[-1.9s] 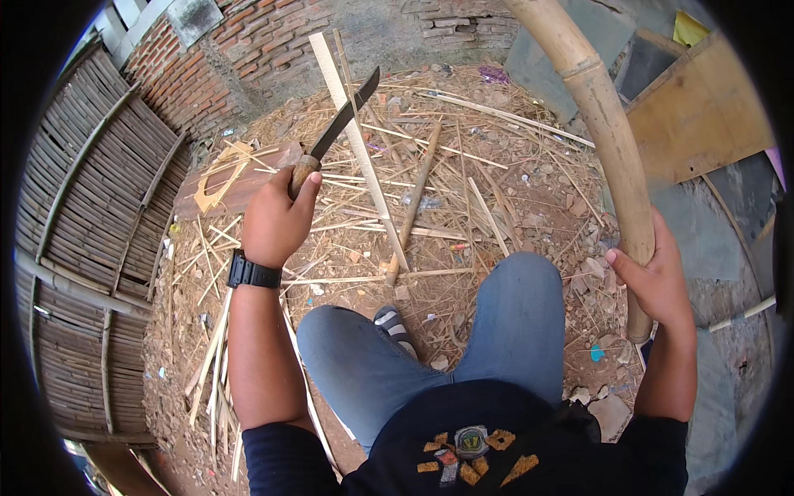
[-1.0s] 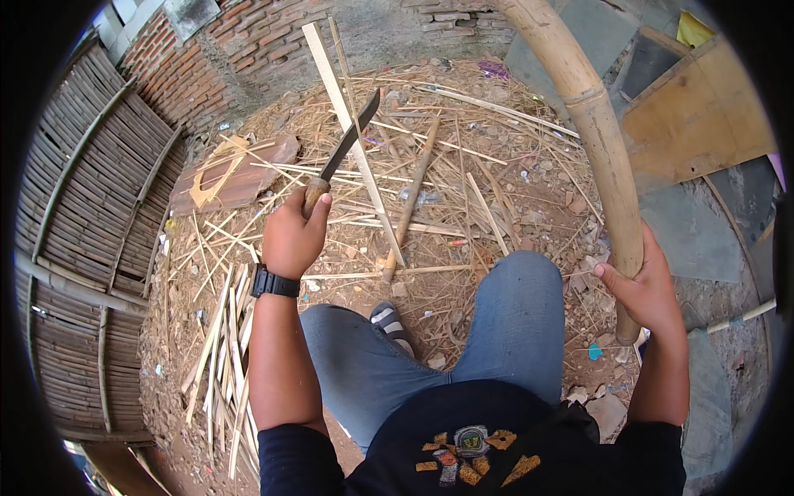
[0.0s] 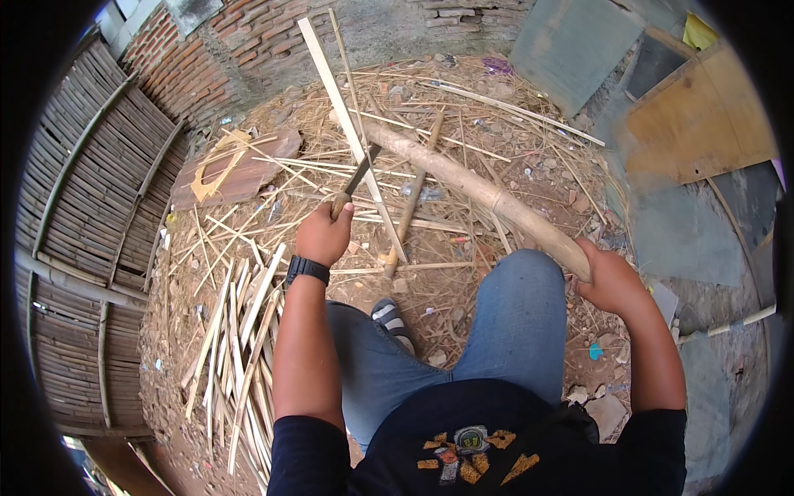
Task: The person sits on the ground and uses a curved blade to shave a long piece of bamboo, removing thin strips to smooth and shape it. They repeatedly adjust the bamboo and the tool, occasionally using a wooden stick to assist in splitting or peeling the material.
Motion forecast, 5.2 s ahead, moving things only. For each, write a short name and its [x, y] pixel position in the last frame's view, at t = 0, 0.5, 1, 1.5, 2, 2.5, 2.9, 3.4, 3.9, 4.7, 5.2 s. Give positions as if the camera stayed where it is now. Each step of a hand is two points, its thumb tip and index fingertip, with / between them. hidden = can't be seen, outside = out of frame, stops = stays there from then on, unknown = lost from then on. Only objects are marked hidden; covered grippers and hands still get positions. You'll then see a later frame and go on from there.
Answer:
curved machete with wooden handle: [356, 179] [370, 188] [383, 192] [410, 208] [416, 194] [423, 208] [418, 211] [428, 210] [394, 215] [390, 207] [397, 220]
thick round bamboo stick: [478, 188] [520, 190] [515, 199] stops
wide flat bamboo slat: [354, 141] [358, 142] [357, 131] [379, 129] [374, 128] [348, 140] [332, 152] [355, 157] [320, 169] [324, 170] [325, 178]
thin bamboo strip: [349, 77] [355, 78] [361, 76] [392, 83] [386, 65] [364, 107] [346, 125] [367, 132] [326, 138] [347, 133] [331, 136]
left hand: [349, 205]/[335, 211] [373, 221]/[364, 232] [393, 226]/[396, 236] [424, 220]/[434, 228] [325, 146]/[303, 146] [353, 150]/[350, 148] [341, 142]/[342, 145] [353, 127]/[350, 119] [280, 142]/[312, 135] [278, 140]/[306, 143] [274, 138]/[303, 145]
right hand: [579, 286]/[577, 240] [554, 268]/[561, 252] [536, 260]/[546, 245] [426, 242]/[426, 219] [428, 234]/[439, 212] [444, 242]/[452, 216] [444, 241]/[452, 219] [445, 239]/[459, 222] [428, 251]/[435, 231] [419, 246]/[421, 231] [425, 248]/[428, 231]

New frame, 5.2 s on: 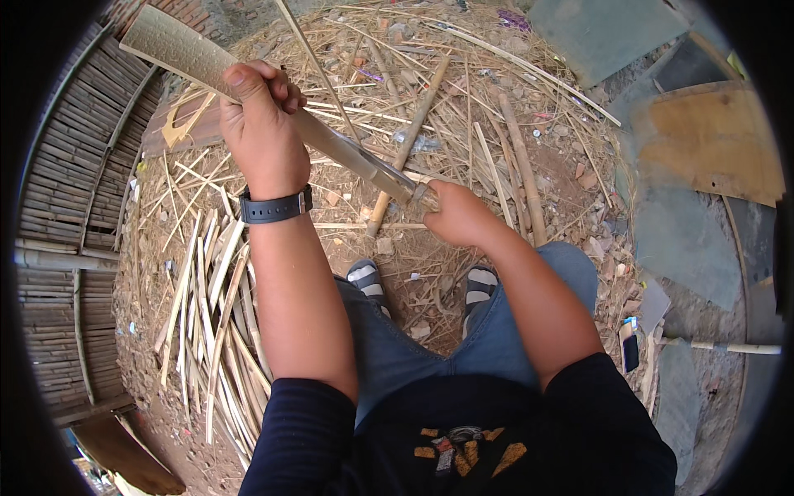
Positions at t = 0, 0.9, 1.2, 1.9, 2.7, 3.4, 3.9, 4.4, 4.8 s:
curved machete with wooden handle: [392, 176] [398, 179] [392, 172] [396, 169] [402, 189] [383, 190] [361, 196] [352, 206] [373, 205]
wide flat bamboo slat: [301, 124] [299, 118] [311, 118] [317, 113] [276, 121] [257, 159] [248, 183] [233, 189] [238, 188]
thin bamboo strip: [318, 68] [304, 66] [327, 62] [393, 47] [313, 57] [249, 96] [326, 83] [232, 121] [332, 96]
left hand: [229, 68]/[274, 77] [241, 67]/[281, 75] [254, 61]/[300, 73] [271, 58]/[313, 75] [128, 65]/[197, 16] [57, 169]/[121, 105] [51, 167]/[109, 106] [51, 175]/[100, 125] [49, 182]/[99, 129]
right hand: [423, 214]/[429, 193] [417, 218]/[426, 193] [409, 214]/[420, 188] [414, 216]/[417, 203] [424, 217]/[428, 195] [411, 231]/[414, 203] [394, 239]/[389, 227] [390, 244]/[391, 225] [398, 244]/[402, 232]

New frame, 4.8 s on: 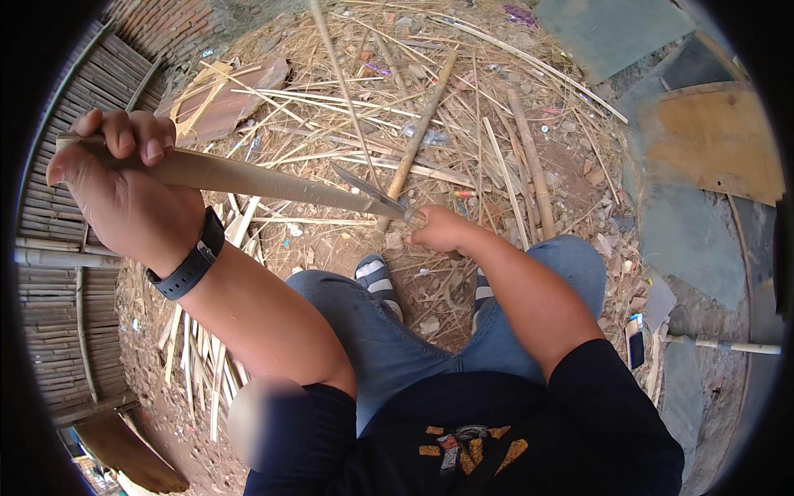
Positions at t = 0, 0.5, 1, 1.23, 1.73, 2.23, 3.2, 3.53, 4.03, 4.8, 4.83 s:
curved machete with wooden handle: [385, 201] [395, 215] [402, 203] [423, 164] [430, 105] [515, 76] [665, 128] [717, 239] [460, 48] [551, 57] [553, 58]
wide flat bamboo slat: [254, 180] [257, 197] [244, 205] [255, 194] [282, 128] [273, 114] [334, 166] [360, 142] [423, 98] [478, 102] [482, 102]
thin bamboo strip: [344, 89] [262, 121] [232, 145] [221, 143] [183, 142] [594, 217] hidden hidden hidden hidden hidden
left hand: [47, 174]/[102, 115] [72, 173]/[92, 158] [66, 221]/[87, 193] [58, 270]/[70, 250] unknown
right hand: [410, 241]/[414, 228] [422, 245]/[424, 230] [429, 231]/[431, 217] [461, 188]/[453, 172] [487, 153]/[490, 137] [514, 131]/[518, 126] [654, 174]/[660, 175] [679, 296]/[686, 296] [466, 147]/[471, 122] [513, 100]/[517, 95] [515, 101]/[519, 95]

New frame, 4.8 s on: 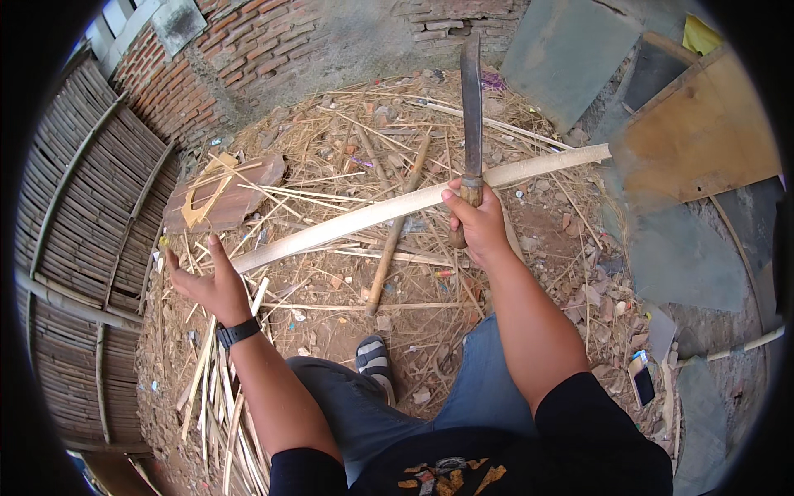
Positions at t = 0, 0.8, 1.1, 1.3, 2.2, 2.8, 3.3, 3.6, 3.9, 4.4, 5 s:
curved machete with wooden handle: [473, 141] [357, 219] [382, 181] [360, 196] [340, 225] [403, 179] [423, 147] [365, 196] [432, 139] [402, 155] [395, 153]
wide flat bamboo slat: [416, 201] [358, 208] [349, 212] [355, 209] [351, 205] [348, 215] [333, 212] stops
left hand: [223, 236]/[182, 246] [311, 269]/[292, 277] [313, 269]/[296, 276] [322, 262]/[308, 267] [294, 280]/[278, 286] [302, 278]/[287, 284] [301, 280]/[286, 287] [303, 277]/[287, 287] [297, 279]/[279, 291] [294, 284]/[279, 293] [290, 284]/[278, 289]
right hand: [442, 193]/[450, 185] [415, 248]/[423, 222] [422, 234]/[434, 215] [409, 234]/[422, 211] [415, 238]/[418, 216] [437, 227]/[446, 207] [447, 207]/[454, 191] [422, 235]/[428, 214] [457, 199]/[467, 182] [442, 211]/[449, 195] [437, 210]/[443, 188]

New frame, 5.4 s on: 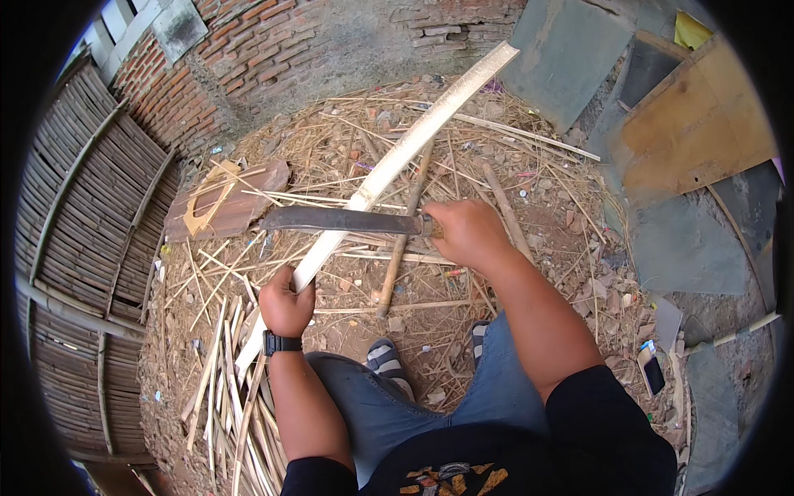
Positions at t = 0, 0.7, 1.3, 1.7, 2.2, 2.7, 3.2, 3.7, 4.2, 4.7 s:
curved machete with wooden handle: [357, 222] [457, 127] [481, 118] [368, 227] [394, 179] [430, 143] [499, 117] [406, 160] [366, 217] [363, 209]
wide flat bamboo slat: [362, 200] [352, 192] [362, 209] [363, 205] [355, 208] [349, 207] [361, 219] [347, 206] [360, 212] [347, 216]
right hand: [436, 231]/[434, 203] [478, 187]/[486, 171] [487, 182]/[495, 166] [439, 231]/[443, 212] [448, 220]/[452, 200] [464, 204]/[471, 182] [493, 176]/[504, 169] [452, 205]/[465, 189] [426, 236]/[440, 213] [425, 242]/[433, 213]

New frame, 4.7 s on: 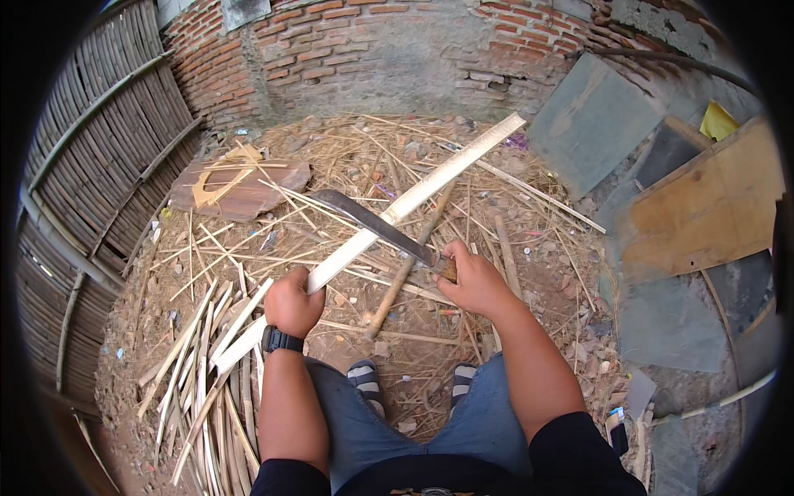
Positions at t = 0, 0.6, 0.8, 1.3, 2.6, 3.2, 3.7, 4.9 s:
curved machete with wooden handle: [387, 232] [396, 219] [391, 223] [376, 247] [390, 240] [392, 247] [446, 200] [478, 187]
right hand: [438, 276]/[451, 252] [430, 265]/[450, 248] [430, 261]/[451, 252] [437, 276]/[447, 259] [450, 273]/[453, 254] [447, 276]/[454, 261] [471, 254]/[480, 239] [487, 245]/[497, 235]

